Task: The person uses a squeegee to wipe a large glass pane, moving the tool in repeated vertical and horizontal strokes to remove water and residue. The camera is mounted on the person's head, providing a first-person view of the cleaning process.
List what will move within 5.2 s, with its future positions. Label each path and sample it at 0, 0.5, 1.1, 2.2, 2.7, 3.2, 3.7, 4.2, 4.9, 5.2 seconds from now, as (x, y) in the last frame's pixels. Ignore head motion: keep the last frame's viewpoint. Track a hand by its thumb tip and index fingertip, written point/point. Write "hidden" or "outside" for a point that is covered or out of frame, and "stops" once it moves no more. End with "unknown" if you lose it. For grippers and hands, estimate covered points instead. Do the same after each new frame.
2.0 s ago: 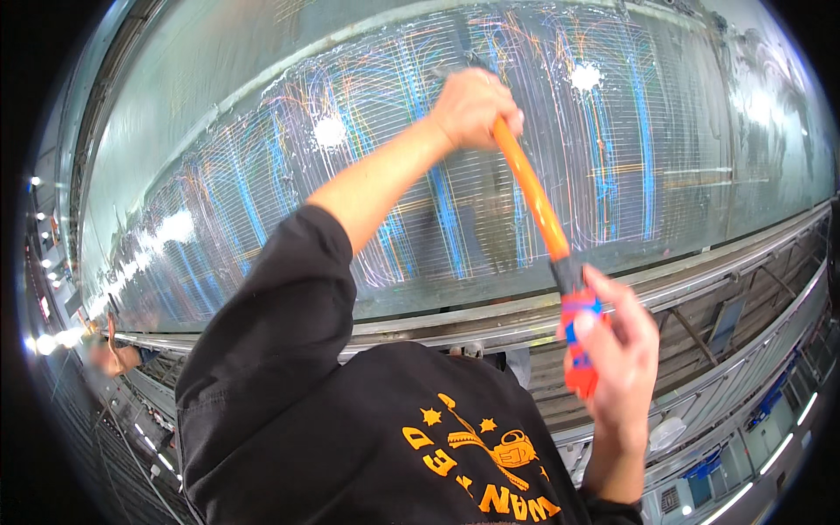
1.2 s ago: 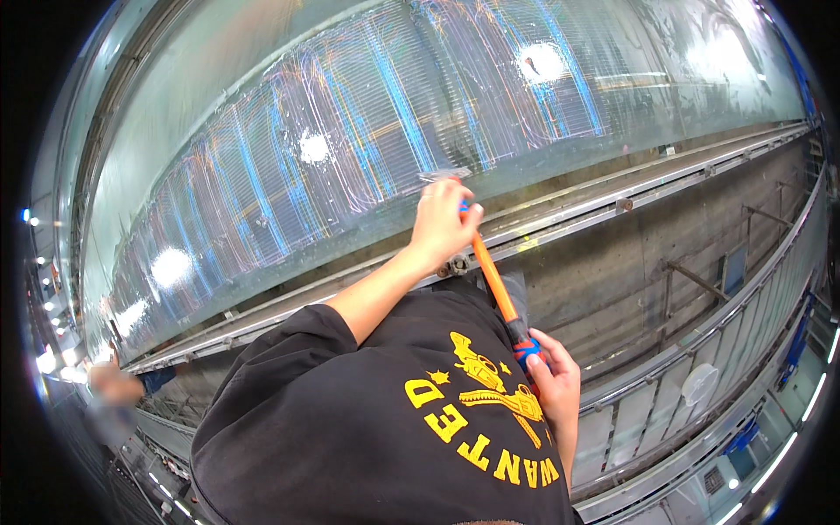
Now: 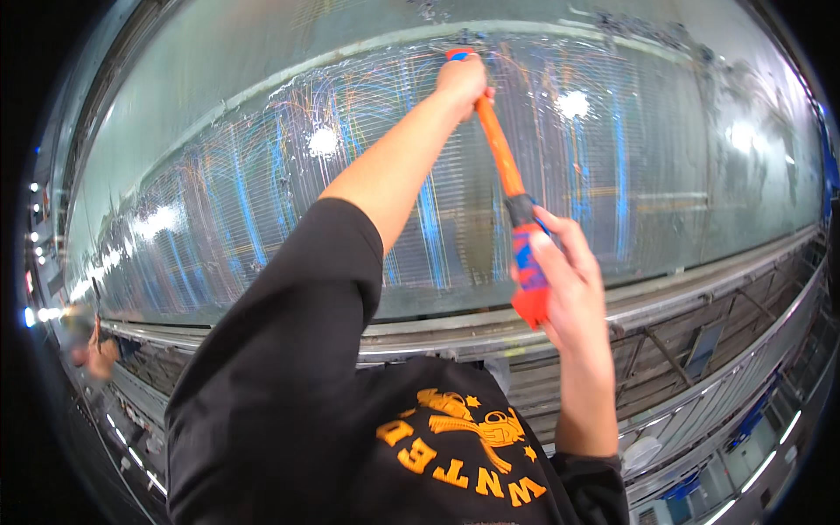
orange long-handled scraper squeegee: (505, 164) (495, 393) (511, 309) (491, 395) (523, 331) (507, 128) (505, 386) (526, 377) (510, 129) (516, 313)
left hand: (476, 53)/(481, 76) (491, 296)/(487, 308) (487, 179)/(490, 204) (488, 295)/(486, 312) (499, 209)/(501, 232) (472, 29)/(479, 49) (496, 281)/(496, 297) (507, 274)/(507, 293) (468, 34)/(472, 49) (490, 180)/(493, 203)
right hand: (534, 242)/(531, 220) (504, 469)/(515, 448) (531, 404)/(536, 379) (493, 469)/(508, 452) (537, 423)/(546, 401) (532, 206)/(537, 184) (510, 466)/(524, 441) (544, 463)/(552, 442) (559, 210)/(554, 190) (533, 408)/(542, 377)

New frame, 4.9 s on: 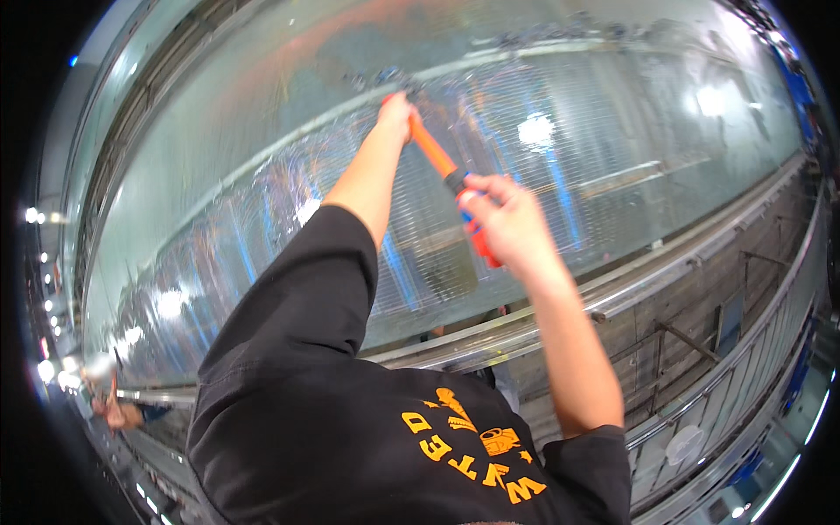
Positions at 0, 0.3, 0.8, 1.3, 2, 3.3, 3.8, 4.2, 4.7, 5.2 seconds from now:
orange long-handled scraper squeegee: (440, 160) (483, 317) (506, 374) (504, 234) (499, 328) (464, 143) (519, 381) (521, 363) (517, 359) (533, 380)
left hand: (403, 92)/(409, 104) (443, 210)/(452, 229) (478, 287)/(483, 305) (452, 160)/(463, 175) (458, 225)/(464, 245) (421, 82)/(429, 93) (482, 288)/(487, 305) (479, 274)/(491, 297) (476, 264)/(484, 282) (501, 291)/(508, 308)
right hand: (464, 205)/(466, 194) (509, 401)/(513, 370) (537, 457)/(542, 435) (558, 297)/(554, 276) (531, 412)/(535, 380) (489, 183)/(492, 171) (547, 457)/(552, 429) (548, 444)/(552, 421) (548, 436)/(552, 410) (562, 451)/(566, 429)

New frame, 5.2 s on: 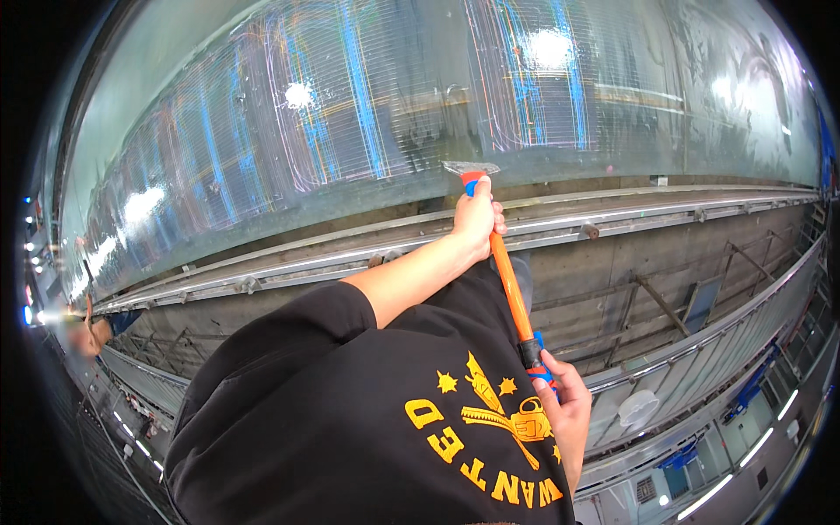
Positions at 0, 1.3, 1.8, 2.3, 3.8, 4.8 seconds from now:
orange long-handled scraper squeegee: (509, 282) (493, 217) (524, 270) (532, 90) (548, 173) (522, 260)
left hand: (482, 174)/(487, 195) (453, 110)/(461, 132) (493, 166)/(499, 189) (475, 16)/(486, 32) (498, 85)/(507, 104) (491, 151)/(497, 174)
right hand: (536, 378)/(542, 351) (523, 325)/(535, 288) (552, 373)/(559, 350) (594, 147)/(589, 130) (614, 274)/(613, 248) (556, 363)/(565, 339)

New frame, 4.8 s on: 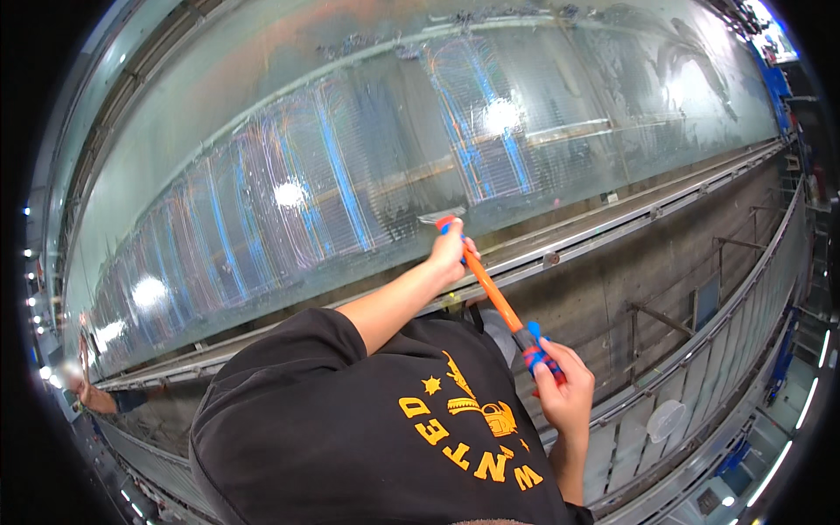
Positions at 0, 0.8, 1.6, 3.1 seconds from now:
orange long-handled scraper squeegee: (493, 293) (449, 96) (445, 162) (465, 130)
left hand: (456, 214)/(464, 232) (415, 60)/(419, 65) (415, 102)/(424, 118) (455, 106)/(442, 111)
right hand: (538, 364)/(541, 342) (472, 88)/(471, 90) (469, 214)/(479, 193) (505, 168)/(500, 142)

